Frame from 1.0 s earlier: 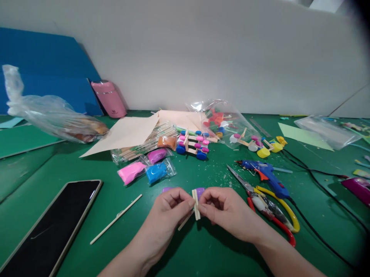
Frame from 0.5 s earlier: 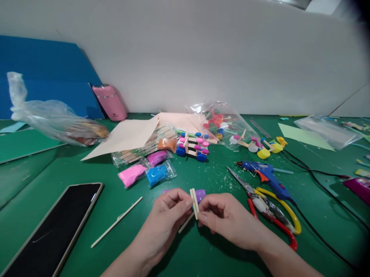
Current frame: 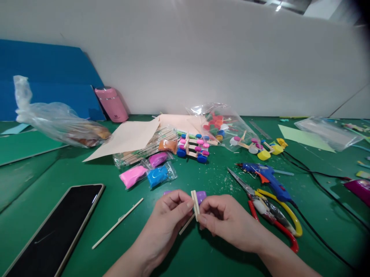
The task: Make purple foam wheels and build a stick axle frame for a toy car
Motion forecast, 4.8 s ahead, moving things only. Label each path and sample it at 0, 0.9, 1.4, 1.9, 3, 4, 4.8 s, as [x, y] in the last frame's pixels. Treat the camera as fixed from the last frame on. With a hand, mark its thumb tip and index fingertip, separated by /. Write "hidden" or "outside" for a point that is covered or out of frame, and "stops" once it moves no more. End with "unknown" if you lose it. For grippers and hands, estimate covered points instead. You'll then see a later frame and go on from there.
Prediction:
pair of short wooden sticks: [195, 205] [196, 206] [194, 210] [194, 211] [201, 216] [200, 212] [195, 208]
left hand: [197, 201]/[192, 211] [197, 201]/[193, 211] [199, 202]/[199, 209] [198, 199]/[198, 215] [201, 216]/[205, 207] [200, 215]/[205, 207] [199, 203]/[205, 210]
right hand: [198, 221]/[202, 227] [198, 221]/[202, 227] [199, 223]/[205, 230] [199, 223]/[203, 230] [202, 229]/[202, 241] [199, 226]/[199, 237] [197, 216]/[197, 226]

